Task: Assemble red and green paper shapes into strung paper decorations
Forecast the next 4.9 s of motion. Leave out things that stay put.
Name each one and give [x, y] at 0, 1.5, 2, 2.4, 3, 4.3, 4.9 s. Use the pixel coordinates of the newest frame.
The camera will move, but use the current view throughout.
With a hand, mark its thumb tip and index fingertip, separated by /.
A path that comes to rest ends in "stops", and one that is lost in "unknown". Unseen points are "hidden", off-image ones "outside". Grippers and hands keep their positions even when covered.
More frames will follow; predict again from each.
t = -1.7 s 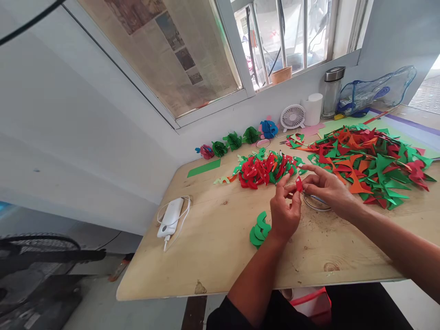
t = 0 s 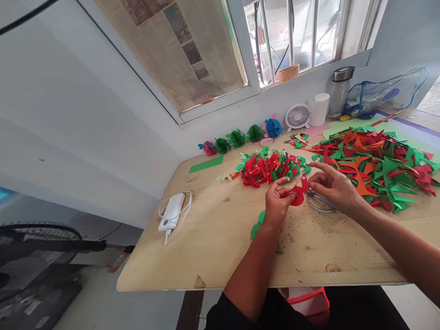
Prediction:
red paper shape: [299, 193] [292, 187] [292, 187] [293, 186] [293, 184] [301, 186] [299, 186]
left hand: [302, 192]/[289, 179] [294, 188]/[280, 176] [293, 187]/[280, 177] [295, 188]/[281, 176] [296, 188]/[279, 175] [301, 189]/[284, 175] [301, 190]/[285, 176]
right hand: [308, 185]/[306, 167] [301, 197]/[295, 197] [301, 197]/[294, 196] [301, 198]/[296, 199] [301, 198]/[292, 196] [302, 191]/[306, 197] [302, 190]/[302, 196]

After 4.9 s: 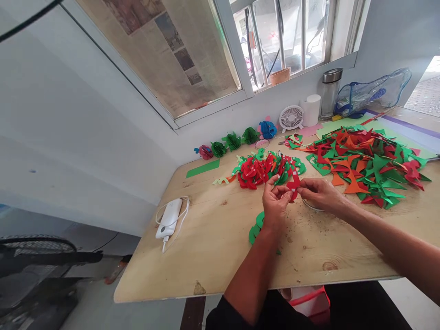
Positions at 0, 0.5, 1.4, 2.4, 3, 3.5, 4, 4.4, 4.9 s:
red paper shape: [294, 186] [301, 189] [291, 184] [282, 166] hidden hidden hidden hidden hidden
stack of green paper shapes: [256, 228] [256, 228] [256, 228] [256, 228] [256, 228] [256, 228] [256, 228] [256, 228] [267, 241]
left hand: [295, 190]/[279, 177] [300, 194]/[284, 177] [287, 188]/[274, 179] [273, 187]/[266, 179] [275, 188]/[275, 178] [283, 190]/[283, 180] [284, 192]/[288, 185] [268, 187]/[269, 176] [262, 238]/[278, 222]
right hand: [297, 190]/[297, 196] [300, 183]/[307, 191] [297, 189]/[293, 192] [286, 170]/[284, 172] [284, 173]/[283, 173] [283, 182]/[287, 185] [286, 184]/[291, 190] [288, 185]/[293, 189] [291, 182]/[295, 187]

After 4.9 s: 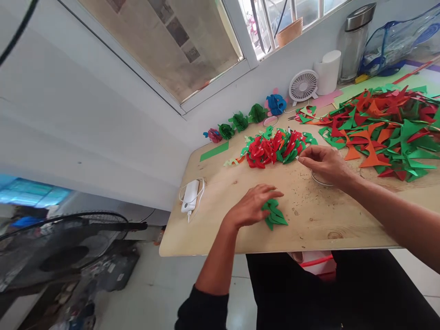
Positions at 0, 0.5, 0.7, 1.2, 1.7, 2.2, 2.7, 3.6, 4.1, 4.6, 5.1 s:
stack of green paper shapes: [274, 214] [284, 189] [284, 178] [283, 183] [281, 184] [281, 188] [279, 188] [280, 191] stops
curved green paper shape: hidden hidden hidden hidden hidden hidden [271, 187] [260, 197] [274, 180] [282, 165] [278, 167]
left hand: [269, 211]/[284, 197] [282, 197]/[277, 190] [287, 181]/[278, 182] [284, 185]/[281, 178] [272, 182]/[275, 176] [272, 186]/[279, 181] [264, 189]/[265, 189] [249, 191]/[256, 191] [270, 178]/[275, 171] [280, 163]/[279, 162] [277, 163]/[276, 166]
right hand: [298, 158]/[302, 163] [298, 159]/[304, 164] [299, 159]/[304, 164] [298, 167]/[299, 170] [291, 181]/[289, 184] [289, 184]/[289, 187] [289, 184]/[290, 188] [285, 188]/[283, 189] [286, 181]/[287, 184] [288, 173]/[290, 178] [286, 175]/[287, 180]

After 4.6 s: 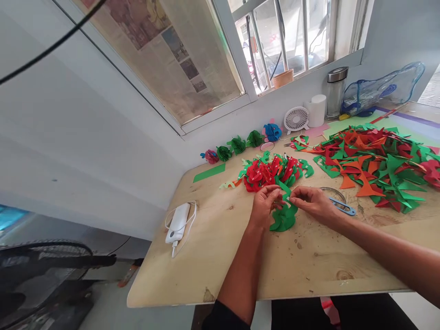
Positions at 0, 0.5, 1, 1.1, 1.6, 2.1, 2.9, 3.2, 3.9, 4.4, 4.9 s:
curved green paper shape: [283, 192] [279, 193] [284, 193] [285, 194] [293, 201] [290, 202] [290, 206] [290, 206] [291, 206] [290, 205] [287, 203]
left hand: [281, 190]/[280, 188] [279, 190]/[277, 192] [289, 197]/[287, 193] [290, 198]/[290, 195] [297, 203]/[298, 208] [292, 201]/[292, 200] [290, 203]/[292, 203] [291, 204]/[292, 203] [293, 204]/[293, 204] [291, 203]/[291, 203] [290, 200]/[289, 201]
right hand: [289, 200]/[291, 205] [287, 203]/[289, 207] [294, 192]/[295, 195] [294, 192]/[295, 195] [295, 195]/[297, 199] [294, 196]/[297, 200] [295, 200]/[296, 204] [296, 201]/[296, 204] [298, 201]/[298, 204] [297, 199]/[296, 203] [297, 193]/[296, 198]

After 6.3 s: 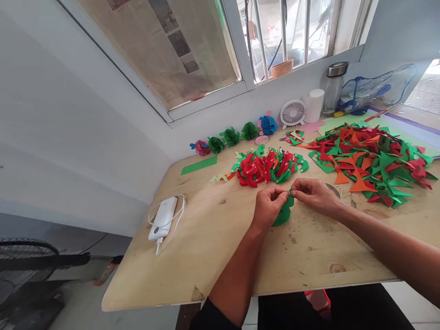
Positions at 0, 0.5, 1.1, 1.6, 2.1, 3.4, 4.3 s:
curved green paper shape: [289, 200] [288, 196] [290, 198] [317, 217] [317, 217] [307, 204] [284, 189]
left hand: [289, 194]/[290, 195] [289, 193]/[287, 197] [290, 195]/[290, 199] [311, 219]/[313, 222] [311, 220]/[312, 222] [301, 207]/[302, 211] [283, 187]/[281, 187]
right hand: [291, 192]/[294, 197] [306, 176]/[307, 182] [316, 180]/[311, 182] [318, 186]/[314, 188] [317, 186]/[314, 189] [317, 186]/[316, 188] [296, 185]/[302, 190]

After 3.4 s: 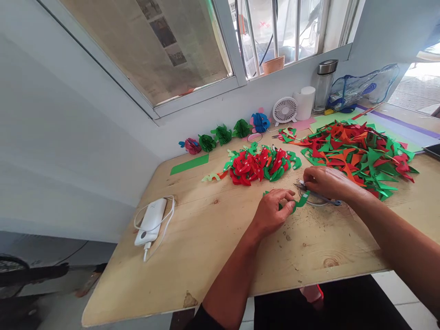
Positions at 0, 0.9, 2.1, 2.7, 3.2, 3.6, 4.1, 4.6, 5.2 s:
curved green paper shape: [300, 201] [277, 187] [281, 186] [281, 187] [282, 186] [282, 186] [282, 187] [281, 185] [285, 184]
left hand: [295, 205]/[296, 208] [277, 185]/[275, 184] [283, 188]/[283, 185] [284, 190]/[280, 182] [282, 192]/[282, 182] [281, 192]/[282, 180] [283, 192]/[282, 180] [283, 191]/[277, 179] [284, 191]/[280, 183]
right hand: [309, 183]/[309, 185] [290, 182]/[296, 187] [284, 188]/[287, 191] [284, 187]/[288, 191] [286, 188]/[288, 192] [286, 189]/[288, 192] [287, 190]/[288, 193] [288, 185]/[287, 188] [286, 188]/[293, 192]

